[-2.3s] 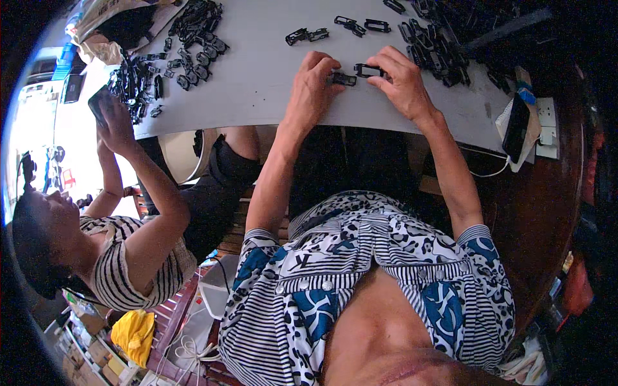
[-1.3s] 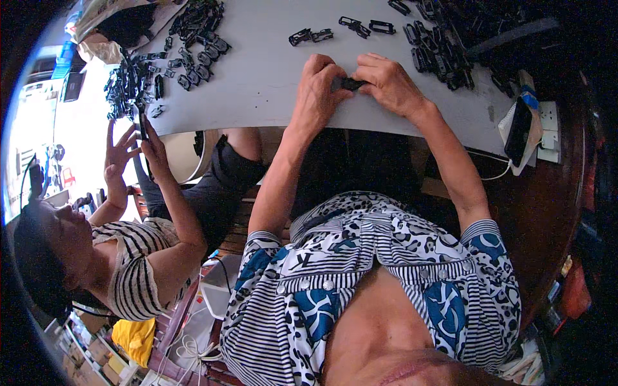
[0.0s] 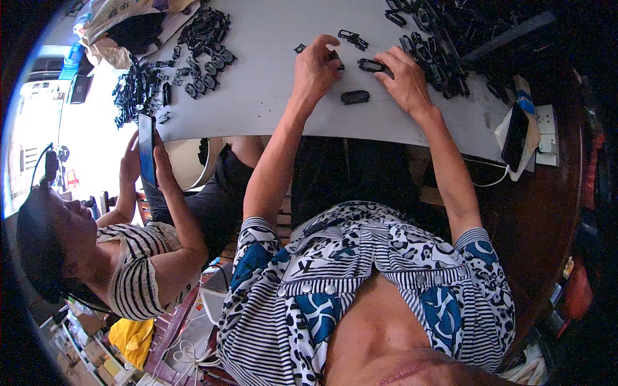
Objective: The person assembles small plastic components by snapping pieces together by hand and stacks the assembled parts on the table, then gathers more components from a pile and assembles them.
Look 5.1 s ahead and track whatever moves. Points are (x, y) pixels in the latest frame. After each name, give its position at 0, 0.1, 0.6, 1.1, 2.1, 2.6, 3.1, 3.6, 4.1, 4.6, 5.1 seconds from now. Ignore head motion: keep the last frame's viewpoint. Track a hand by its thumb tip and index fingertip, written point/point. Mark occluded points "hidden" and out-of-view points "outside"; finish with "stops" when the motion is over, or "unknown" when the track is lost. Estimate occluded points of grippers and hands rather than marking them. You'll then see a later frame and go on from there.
black plastic buckle frame: (371, 66) (368, 65) (349, 59) (335, 65) (346, 74) stops
black plastic buckle insert: (300, 48) (300, 48) hidden hidden (314, 47) (327, 47) (332, 47) (335, 53) (330, 52) (317, 55) (339, 52)
black plastic buckle insert: hidden hidden hidden hidden hidden hidden hidden hidden hidden (353, 31) (377, 34)
left hand: (339, 61)/(339, 49) (337, 62)/(337, 50) (331, 74)/(327, 60) (332, 77)/(328, 61) (314, 53)/(310, 36) (321, 40)/(326, 34) (313, 38)/(335, 35) (322, 40)/(333, 41) (320, 42)/(326, 36) (309, 46)/(317, 45) (332, 52)/(334, 50)
right hand: (377, 74)/(379, 60) (375, 74)/(377, 59) (357, 68)/(353, 52) (352, 67)/(346, 57) (401, 38)/(405, 30) (336, 50)/(329, 35) (343, 47)/(336, 38) (342, 54)/(341, 43) (338, 54)/(335, 39) (348, 44)/(348, 31) (408, 41)/(413, 33)

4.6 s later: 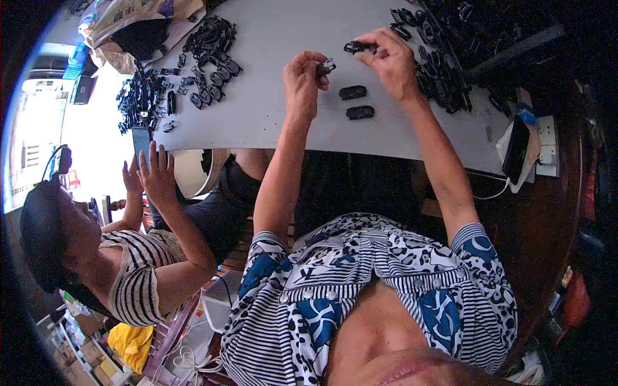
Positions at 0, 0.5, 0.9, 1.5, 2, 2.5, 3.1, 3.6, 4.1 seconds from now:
black plastic buckle insert: (324, 69) (345, 66) (350, 72) (354, 75) (352, 75) hidden hidden hidden hidden
black plastic buckle frame: hidden (411, 64) (391, 57) (384, 67) (355, 74) (359, 83) stops
black plastic buckle insert: (361, 46) (384, 49) (384, 49) (384, 49) (384, 49) (387, 49) (392, 46) (396, 44) (396, 44)
black plastic buckle insert: (365, 56) (365, 56) (365, 56) (365, 56) (365, 56) (365, 56) (351, 44) (340, 50) (345, 65)
black plastic buckle frame: hidden hidden hidden hidden hidden hidden hidden (400, 30) (360, 55)
left hand: (317, 59)/(324, 59) (339, 65)/(341, 63) (344, 80)/(347, 65) (344, 83)/(346, 68) (345, 82)/(345, 68) (335, 63)/(338, 49) (354, 55)/(350, 48) (344, 56)/(348, 40) (339, 71)/(337, 56)
right hand: (355, 59)/(355, 46) (414, 55)/(419, 47) (385, 62)/(392, 53) (391, 73)/(383, 59) (364, 77)/(362, 65) (387, 58)/(384, 48) (368, 55)/(362, 34) (407, 33)/(405, 24) (362, 63)/(360, 50)

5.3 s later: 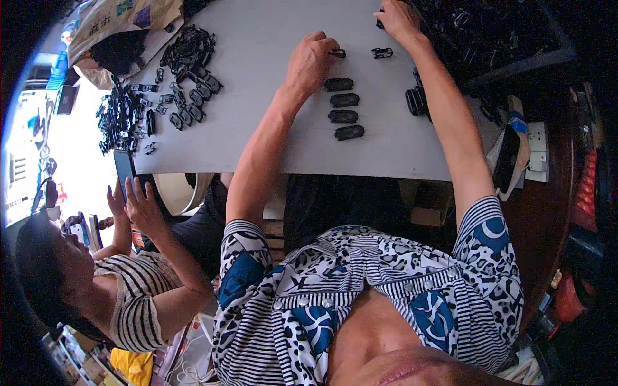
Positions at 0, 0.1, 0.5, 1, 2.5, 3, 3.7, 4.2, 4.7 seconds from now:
black plastic buckle insert: (382, 53) (382, 53) (382, 53) (382, 53) (382, 53) (346, 52) (340, 51) stops
black plastic buckle frame: (380, 21) (378, 23) (369, 32) (353, 43) hidden (343, 77) stops
black plastic buckle frame: hidden hidden hidden hidden hidden (382, 26) (376, 37) (380, 39) (359, 38)
black plastic buckle frame: hidden hidden hidden hidden hidden hidden (381, 31) (373, 31) (351, 29)
left hand: (332, 58)/(339, 48) (334, 58)/(337, 50) (324, 66)/(322, 49) (327, 67)/(324, 54) (363, 54)/(363, 44) (340, 50)/(333, 47) (333, 56)/(331, 43) stops
right hand: (383, 18)/(388, 12) (379, 16)/(384, 11) (376, 19)/(379, 15) (356, 34)/(350, 22) (413, 27)/(411, 18) (382, 32)/(392, 32) (387, 30)/(378, 23) (381, 36)/(381, 28) (360, 30)/(359, 21)

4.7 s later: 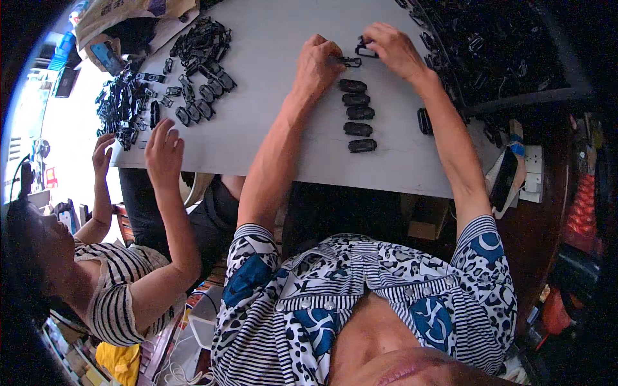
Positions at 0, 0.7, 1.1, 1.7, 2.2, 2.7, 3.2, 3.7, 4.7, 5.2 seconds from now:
black plastic buckle insert: (362, 146) (362, 146) (362, 146) (362, 146) (360, 127) (321, 128) (227, 121) hidden hidden hidden
black plastic buckle frame: (362, 146) (362, 146) (362, 146) (362, 146) (360, 127) (321, 128) (227, 121) hidden hidden hidden
black plastic buckle frame: (358, 128) (358, 128) (358, 128) (358, 128) (358, 128) (313, 116) (228, 112) (222, 105) hidden hidden
black plastic buckle frame: (360, 113) (360, 113) (360, 113) (360, 113) (350, 102) (318, 109) (231, 105) (230, 96) hidden hidden
black plastic buckle frame: (355, 99) (355, 99) (355, 99) (355, 99) (345, 92) (323, 101) (240, 99) (239, 88) hidden hidden
black plastic buckle frame: (352, 86) (352, 86) (352, 86) (352, 86) (341, 83) (327, 89) (246, 87) (250, 81) hidden hidden
black plastic buckle frame: (367, 51) (351, 57) (349, 61) (345, 76) (336, 74) (332, 77) hidden hidden hidden hidden
black plastic buckle frame: (365, 41) hidden hidden (423, 94) stops
heap of black plastic parts: hidden hidden hidden hidden hidden hidden hidden outside outside (330, 13)
left hand: (341, 66)/(339, 54) (339, 65)/(336, 50) (340, 67)/(338, 51) (334, 66)/(338, 59) (341, 146)/(352, 126) (308, 133)/(318, 117) (225, 128)/(226, 105) (204, 113)/(203, 92) outside outside
right hand: (369, 44)/(369, 34) (356, 60)/(351, 49) (355, 65)/(352, 56) (393, 53)/(388, 43) (342, 94)/(331, 70) (329, 94)/(328, 71) (248, 88)/(255, 75) (268, 57)/(276, 50) outside outside

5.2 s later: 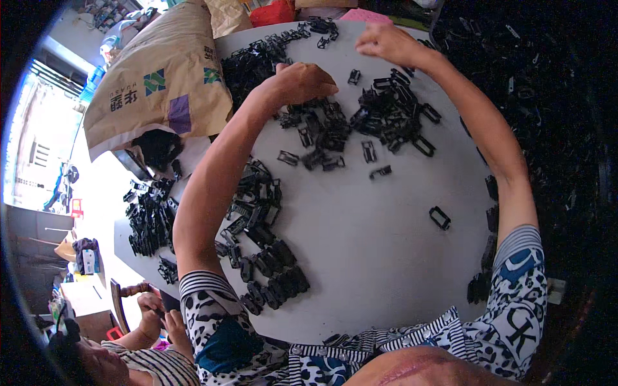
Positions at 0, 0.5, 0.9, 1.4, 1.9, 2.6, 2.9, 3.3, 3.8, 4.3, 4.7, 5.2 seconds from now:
black plastic buckle frame: (439, 218) (439, 218) (439, 218) (439, 218) (439, 218) (439, 218) (443, 204) (441, 221) (415, 232) hidden hidden hidden
heap of black plastic parts: (357, 116) (342, 127) (346, 117) (352, 111) (372, 106) (377, 113) (416, 161) (423, 179) (395, 205) (389, 249) stops
black plastic buckle insert: hidden hidden hidden hidden hidden hidden hidden hidden hidden (333, 196) (342, 185) (344, 194)
black plastic buckle frame: hidden hidden hidden hidden hidden hidden hidden hidden hidden hidden (392, 182) (374, 204)
left hand: (336, 90)/(329, 88) (263, 97)/(269, 91) (252, 93)/(256, 85) (276, 80)/(267, 63) (334, 68)/(323, 50) (362, 83)/(357, 64) (399, 124)/(397, 99) (406, 140)/(400, 118) (376, 148)/(378, 131) (331, 201)/(336, 185) (341, 191)/(343, 175) (338, 199)/(340, 190)
right hand: (360, 55)/(357, 48) (309, 30)/(312, 16) (305, 37)/(305, 32) (303, 78)/(296, 81) (405, 51)/(405, 43) (392, 77)/(385, 66) (423, 128)/(420, 110) (420, 116)/(428, 107) (412, 145)/(407, 136) (397, 198)/(395, 191) (394, 185)/(396, 179) (381, 207)/(379, 201)

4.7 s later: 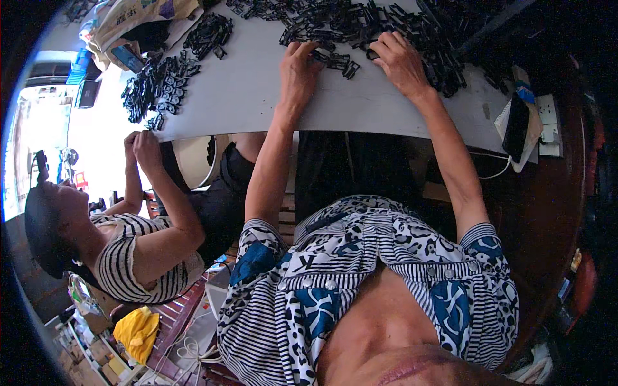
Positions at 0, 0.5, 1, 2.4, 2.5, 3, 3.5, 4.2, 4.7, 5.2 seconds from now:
black plastic buckle insert: (319, 56) (322, 64) (311, 64) (355, 91) (360, 94) (357, 96) hidden hidden hidden hidden
black plastic buckle frame: (373, 53) (354, 73) (374, 78) (376, 81) (373, 81) (361, 97) (354, 102) stops
black plastic buckle insert: hidden hidden (342, 71) (342, 71) (342, 71) (342, 71) (342, 71) (331, 61) (344, 75) (343, 77)
black plastic buckle frame: hidden hidden hidden hidden hidden hidden hidden hidden (400, 73) (384, 83)
left hand: (319, 63)/(318, 46) (315, 70)/(316, 59) (314, 70)/(315, 56) (353, 105)/(345, 86) (355, 106)/(349, 88) (352, 106)/(350, 89) (337, 82)/(335, 68) (338, 65)/(341, 51) (346, 82)/(348, 65) (342, 85)/(338, 70)
right hand: (377, 58)/(376, 49) (363, 78)/(359, 69) (376, 68)/(377, 65) (378, 87)/(377, 72) (375, 89)/(374, 73) (369, 102)/(365, 88) (389, 80)/(396, 75) (397, 75)/(395, 71) (402, 74)/(404, 65) (395, 79)/(394, 75)

